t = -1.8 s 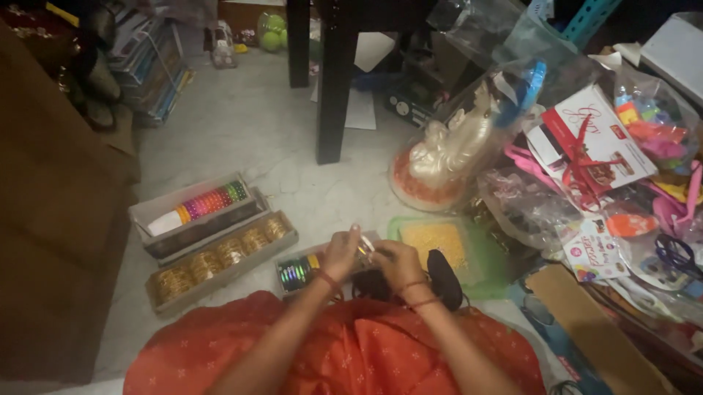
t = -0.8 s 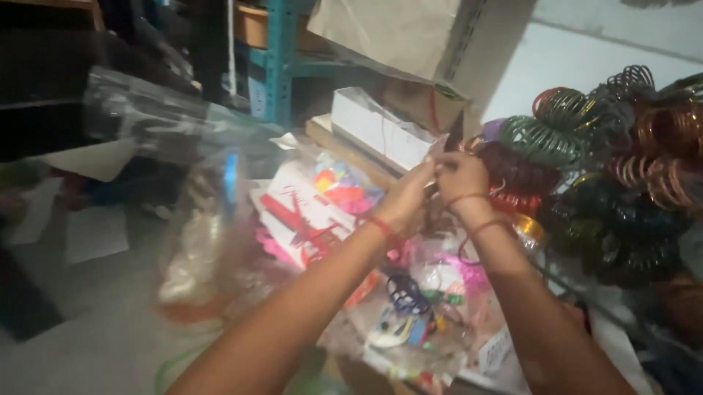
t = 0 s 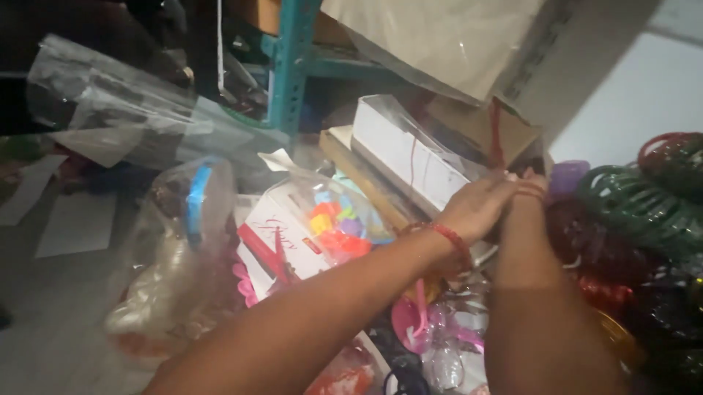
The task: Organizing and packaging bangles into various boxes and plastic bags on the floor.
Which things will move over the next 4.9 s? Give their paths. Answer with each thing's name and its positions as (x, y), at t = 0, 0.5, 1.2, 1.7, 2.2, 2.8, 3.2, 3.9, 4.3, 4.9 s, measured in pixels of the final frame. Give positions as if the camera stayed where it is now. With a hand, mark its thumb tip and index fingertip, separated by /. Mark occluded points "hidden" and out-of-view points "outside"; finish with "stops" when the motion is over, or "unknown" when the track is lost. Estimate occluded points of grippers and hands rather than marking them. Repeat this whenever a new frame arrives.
set of gold and white bangles: hidden (628, 101) outside outside outside outside outside outside outside outside
clear plastic bag: hidden (627, 99) outside outside outside outside outside outside outside outside
left hand: (513, 179)/(523, 180) (497, 185)/(496, 204) outside outside outside outside outside outside outside outside
right hand: (511, 159)/(523, 153) (616, 105)/(641, 108) outside outside outside outside outside outside outside outside

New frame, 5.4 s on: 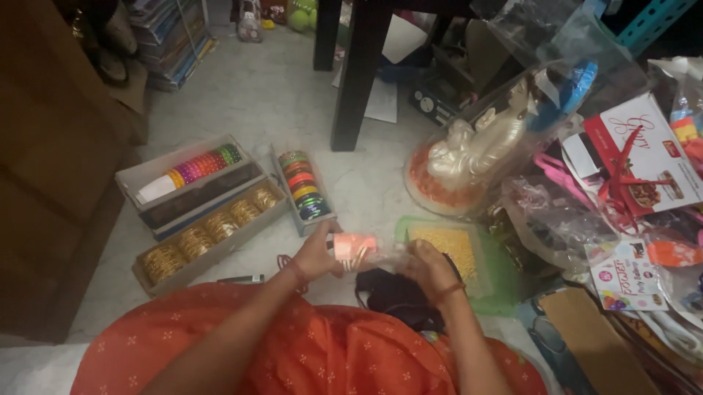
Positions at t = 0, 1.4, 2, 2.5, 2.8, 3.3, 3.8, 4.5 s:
set of gold and white bangles: (351, 257) (332, 250) (347, 247) (349, 252) (346, 255) (339, 249) (346, 252) (340, 242)
clear plastic bag: (380, 253) (339, 250) (371, 253) (362, 252) (355, 253) (373, 249) (378, 249) (370, 245)
orange wrapping paper: (353, 245) (334, 251) (348, 258) (352, 260) (351, 262) (352, 251) (356, 262) (351, 253)
left hand: (344, 272)/(341, 236) (339, 264)/(328, 230) (347, 274)/(346, 232) (354, 276)/(343, 237) (357, 270)/(335, 237) (352, 270)/(339, 235) (345, 260)/(337, 243) (342, 248)/(336, 238)
right hand: (419, 244)/(408, 245) (430, 252)/(428, 251) (404, 256)/(399, 246) (379, 252)/(381, 244) (369, 254)/(367, 237) (401, 248)/(399, 243) (424, 238)/(425, 239) (393, 258)/(392, 253)

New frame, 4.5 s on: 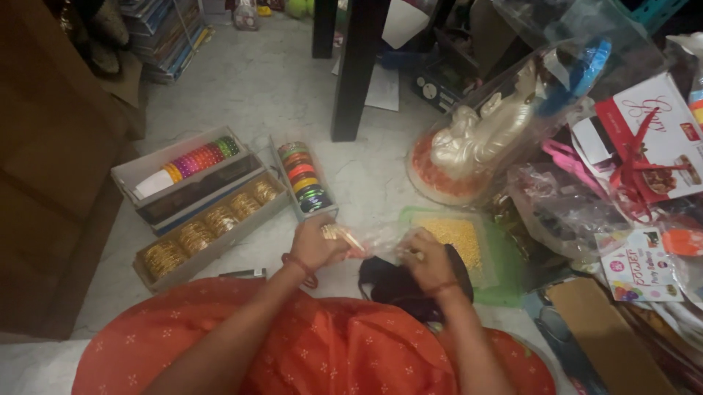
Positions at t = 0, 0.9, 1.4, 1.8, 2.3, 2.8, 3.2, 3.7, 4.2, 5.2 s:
set of gold and white bangles: (343, 238) (341, 248) (338, 252) (339, 253) (348, 243) (343, 253) (355, 252) (358, 257) (365, 245) (337, 238)
clear plastic bag: (373, 241) (368, 250) (361, 263) (362, 261) (372, 254) (367, 257) (369, 262) (370, 269) (377, 257) (355, 251)
orange wrapping paper: (354, 249) (347, 247) (345, 255) (345, 259) (341, 257) (336, 264) (349, 259) (349, 260) (354, 248) (334, 239)
left hand: (345, 244)/(339, 234) (339, 249)/(334, 231) (337, 247)/(334, 228) (336, 253)/(331, 232) (337, 240)/(328, 247) (333, 253)/(333, 251) (351, 240)/(329, 232) (347, 224)/(324, 237) (341, 238)/(339, 236) (307, 221)/(299, 217)
right hand: (397, 254)/(396, 249) (393, 256)/(394, 255) (375, 257)/(368, 248) (368, 259)/(364, 250) (384, 240)/(364, 247) (363, 260)/(359, 255) (367, 250)/(356, 243) (371, 253)/(361, 252) (392, 238)/(369, 245) (403, 258)/(399, 254)

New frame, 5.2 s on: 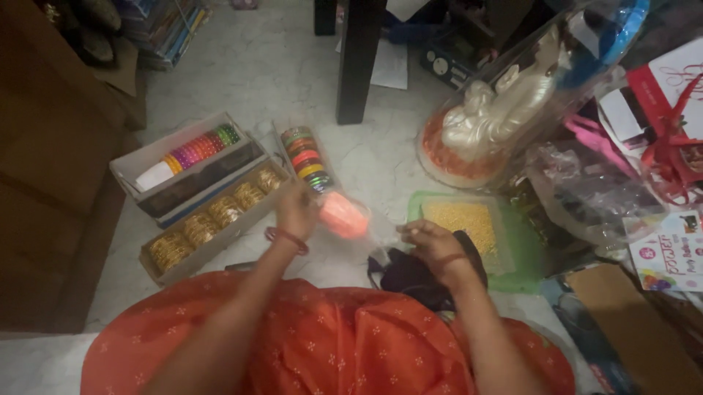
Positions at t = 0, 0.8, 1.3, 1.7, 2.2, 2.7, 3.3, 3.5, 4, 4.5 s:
set of gold and white bangles: (345, 214) (395, 240) (378, 256) (374, 234) (385, 239) (354, 249) (358, 240) (354, 236) (340, 240) (357, 224)
clear plastic bag: (364, 224) (380, 228) (362, 234) (352, 243) (323, 245) (291, 251) (291, 251) (365, 276) (387, 205) (372, 167)
orange wrapping paper: (343, 215) (395, 233) (375, 237) (365, 228) (382, 256) (360, 252) (372, 244) (388, 238) (430, 214) (419, 166)
left hand: (314, 198)/(306, 193) (331, 221)/(335, 221) (364, 230)/(339, 195) (348, 222)/(348, 232) (312, 209)/(301, 219) (350, 260)/(352, 211) (352, 236)/(351, 210) (354, 236)/(348, 207) (350, 219)/(338, 205) (330, 183)/(349, 194)
right hand: (412, 233)/(408, 229) (416, 218)/(417, 206) (404, 221)/(398, 209) (373, 227)/(383, 215) (396, 236)/(397, 237) (378, 236)/(376, 229) (387, 225)/(380, 225) (407, 221)/(407, 220) (454, 207)/(452, 206) (411, 282)/(409, 260)

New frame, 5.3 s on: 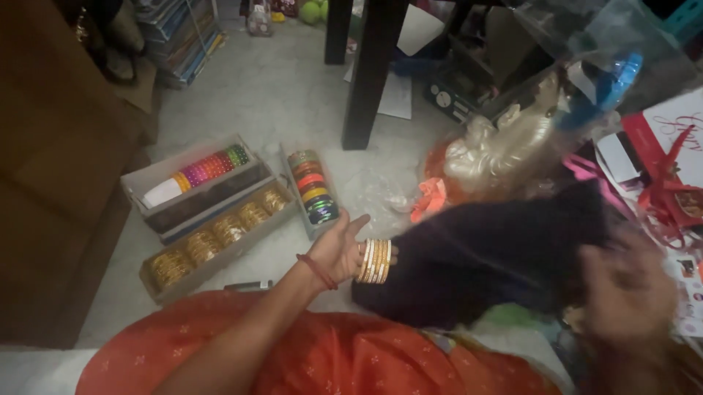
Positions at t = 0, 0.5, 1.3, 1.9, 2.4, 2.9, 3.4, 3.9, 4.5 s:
set of gold and white bangles: (375, 261) (364, 255) (407, 273) (391, 267) (392, 274) (387, 286) (365, 259) (369, 260) (345, 234)
dark cloth: (483, 261) (482, 276) (409, 296) (390, 295) (433, 271) (395, 285) (399, 279) (422, 297) (445, 295)
left hand: (342, 208)/(367, 216) (351, 211)/(368, 217) (401, 295)/(424, 229) (399, 261)/(399, 219) (364, 210)/(394, 221) (361, 214)/(404, 231) (336, 209)/(363, 231) (334, 205)/(373, 221) (306, 189)/(338, 198)
right hand: (584, 253)/(607, 232) (555, 246)/(584, 228) (417, 246)/(404, 249) (421, 246)/(407, 243) (481, 231)/(477, 217) (408, 244)/(400, 242) (366, 325)/(366, 316) (447, 290)/(451, 283) (365, 280)/(362, 273)

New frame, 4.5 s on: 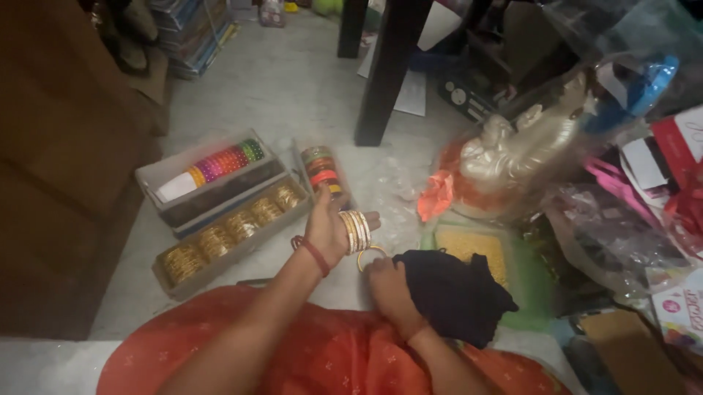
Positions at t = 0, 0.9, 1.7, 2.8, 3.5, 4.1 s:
set of gold and white bangles: (355, 230) (372, 240) (423, 285) (360, 259) (364, 257) (366, 278)
dark cloth: (454, 294) (431, 290) (403, 288) (393, 290) (399, 303) (417, 292)
left hand: (318, 185)/(348, 195) (361, 201)/(369, 204) (419, 318)/(456, 246) (379, 240)/(392, 244) (370, 249)/(387, 257) (368, 270)/(367, 274)
right hand: (373, 277)/(370, 270) (449, 286)/(458, 272) (430, 259)/(407, 252) (416, 268)/(421, 245) (420, 305)/(405, 299) (470, 289)/(456, 274)

